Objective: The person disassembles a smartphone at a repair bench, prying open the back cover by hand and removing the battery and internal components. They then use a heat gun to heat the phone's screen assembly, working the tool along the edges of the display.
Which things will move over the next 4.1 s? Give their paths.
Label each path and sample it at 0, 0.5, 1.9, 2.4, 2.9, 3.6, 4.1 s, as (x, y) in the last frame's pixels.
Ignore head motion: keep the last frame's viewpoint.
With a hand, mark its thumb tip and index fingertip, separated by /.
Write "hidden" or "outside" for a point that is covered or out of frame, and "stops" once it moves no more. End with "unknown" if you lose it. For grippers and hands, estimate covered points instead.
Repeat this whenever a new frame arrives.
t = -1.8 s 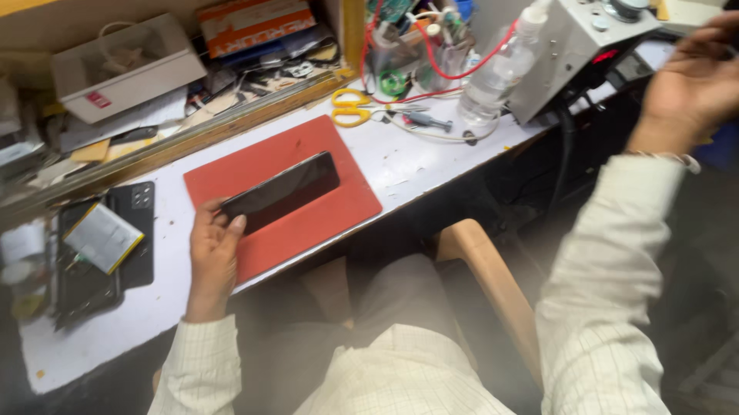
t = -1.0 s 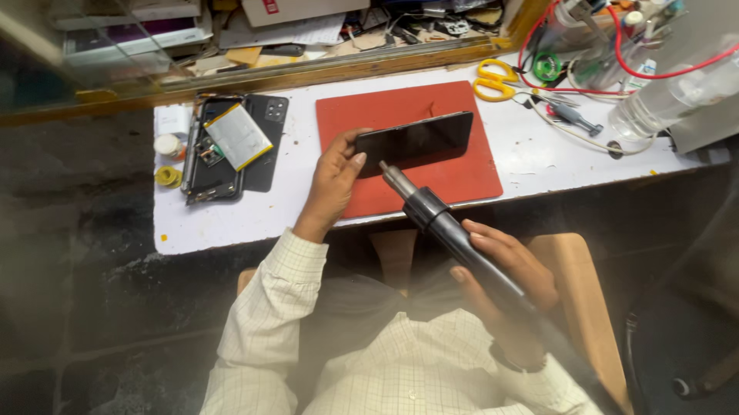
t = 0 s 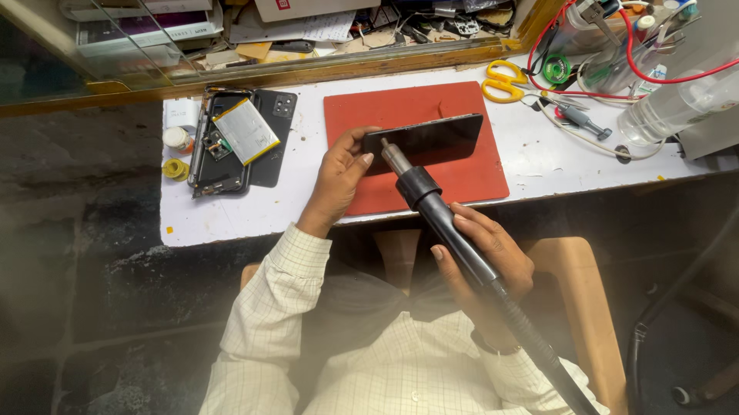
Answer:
black heat gun with hose: (442, 222) (442, 222) (486, 209) (511, 203) (515, 204) (441, 222) (429, 228)
left hand: (371, 156)/(379, 129) (371, 163)/(381, 130) (369, 163)/(378, 130) (369, 162)/(379, 130) (368, 163)/(377, 130) (357, 159)/(377, 130) (345, 147)/(376, 133)
right hand: (436, 243)/(453, 217) (435, 242)/(454, 218) (478, 236)/(503, 209) (504, 229)/(531, 206) (509, 228)/(536, 205) (435, 246)/(454, 220) (424, 252)/(441, 225)

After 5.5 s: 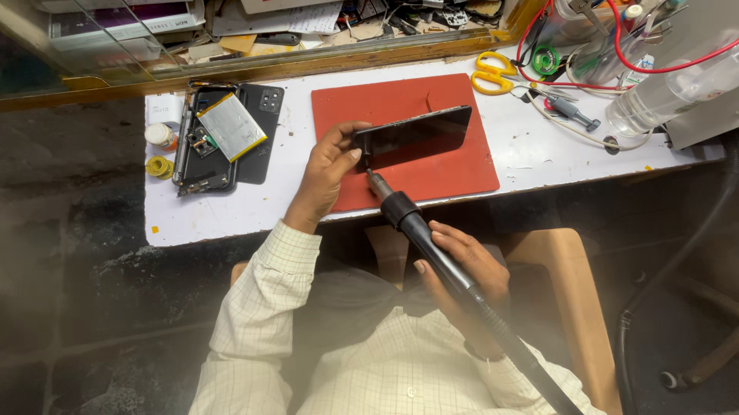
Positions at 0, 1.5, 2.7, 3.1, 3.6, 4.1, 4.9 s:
black heat gun with hose: (425, 240) (461, 229) (500, 219) (505, 210) (513, 203) (504, 201) (450, 209)
right hand: (420, 261)/(433, 234) (454, 249)/(472, 225) (494, 242)/(516, 219) (501, 237)/(522, 214) (507, 226)/(533, 206) (497, 226)/(522, 204) (444, 234)/(465, 211)

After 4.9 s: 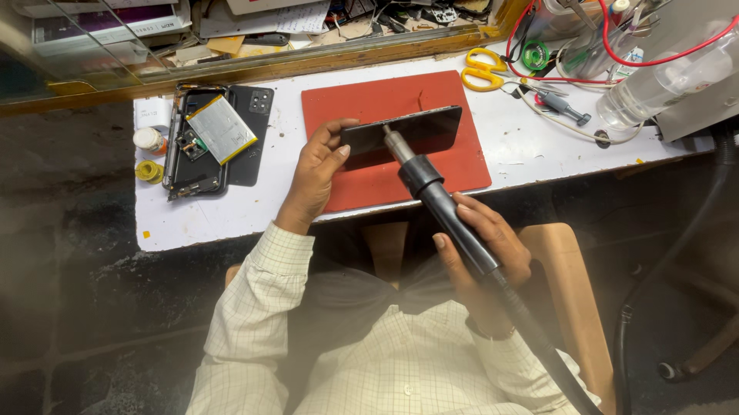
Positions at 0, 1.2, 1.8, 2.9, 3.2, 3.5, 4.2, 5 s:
black heat gun with hose: (442, 206) (468, 200) (488, 194) (504, 200) (500, 204) (497, 210) (473, 218) (434, 228)
right hand: (437, 232)/(457, 208) (463, 224)/(485, 199) (483, 219)/(507, 196) (498, 223)/(519, 201) (494, 229)/(518, 206) (493, 233)/(513, 211) (471, 239)/(488, 216) (431, 249)/(445, 224)

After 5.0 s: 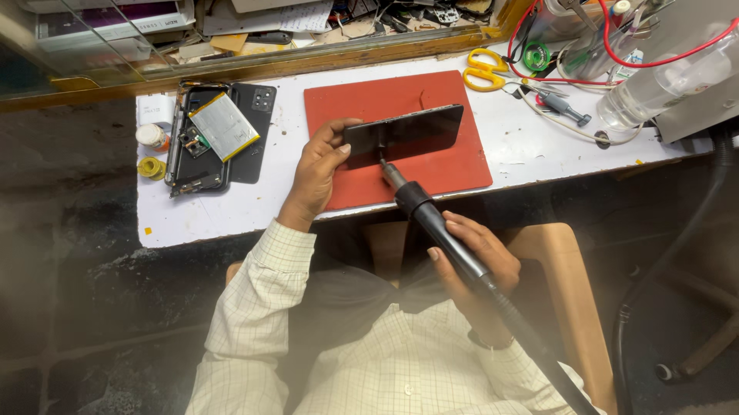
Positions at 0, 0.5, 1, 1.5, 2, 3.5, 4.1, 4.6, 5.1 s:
black heat gun with hose: (435, 226) (413, 229) (412, 222) (410, 215) (418, 211) (458, 200) (474, 199) (488, 194) (500, 192)
left hand: (347, 148)/(359, 120) (344, 147)/(359, 123) (330, 137)/(356, 119) (324, 137)/(345, 109) (354, 151)/(346, 108) (355, 144)/(352, 111) (354, 145)/(353, 112) (353, 143)/(356, 119) (353, 144)/(357, 122)
right hand: (432, 247)/(447, 222) (411, 253)/(423, 225) (410, 244)/(424, 218) (408, 241)/(424, 212) (415, 234)/(433, 209) (455, 226)/(476, 200) (469, 222)/(492, 197) (484, 219)/(507, 195) (493, 215)/(517, 192)

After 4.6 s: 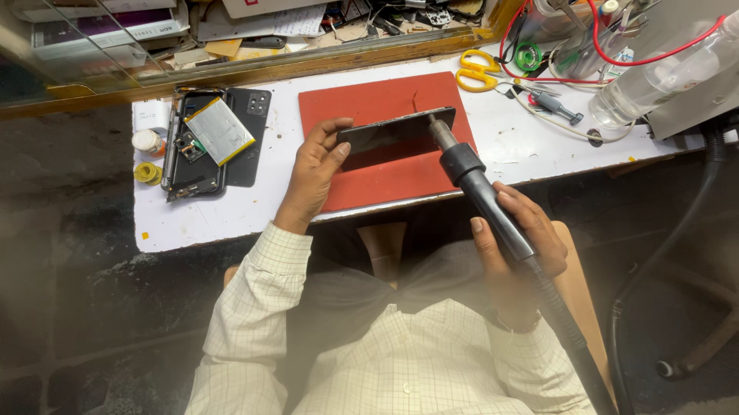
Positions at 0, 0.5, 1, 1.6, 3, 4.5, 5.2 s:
black heat gun with hose: (482, 193) (494, 190) (500, 192) (497, 199) (458, 217) (403, 225) (416, 228)
left hand: (348, 145)/(351, 121) (348, 146)/(352, 124) (348, 145)/(354, 126) (345, 144)/(352, 125) (342, 145)/(353, 124) (331, 144)/(352, 126) (334, 145)/(353, 126)
right hand: (478, 218)/(500, 193) (487, 214)/(511, 191) (495, 213)/(518, 190) (491, 222)/(512, 199) (456, 238)/(472, 214) (401, 248)/(414, 219) (413, 252)/(426, 225)

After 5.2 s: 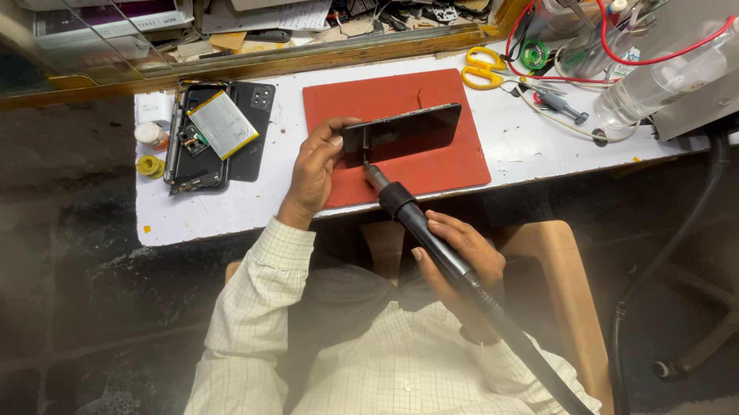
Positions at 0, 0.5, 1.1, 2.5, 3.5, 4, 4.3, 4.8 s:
black heat gun with hose: (419, 225) (434, 222) (455, 217) (499, 204) (500, 195) (474, 198) (450, 202) (497, 155)
left hand: (338, 141)/(357, 122) (347, 150)/(357, 123) (356, 149)/(359, 122) (354, 148)/(359, 123) (354, 149)/(360, 126) (352, 152)/(359, 126) stops
right hand: (416, 249)/(429, 222) (432, 243)/(448, 220) (451, 240)/(468, 216) (494, 227)/(513, 204) (495, 218)/(518, 196) (472, 226)/(493, 199) (450, 230)/(469, 206) (492, 185)/(527, 133)

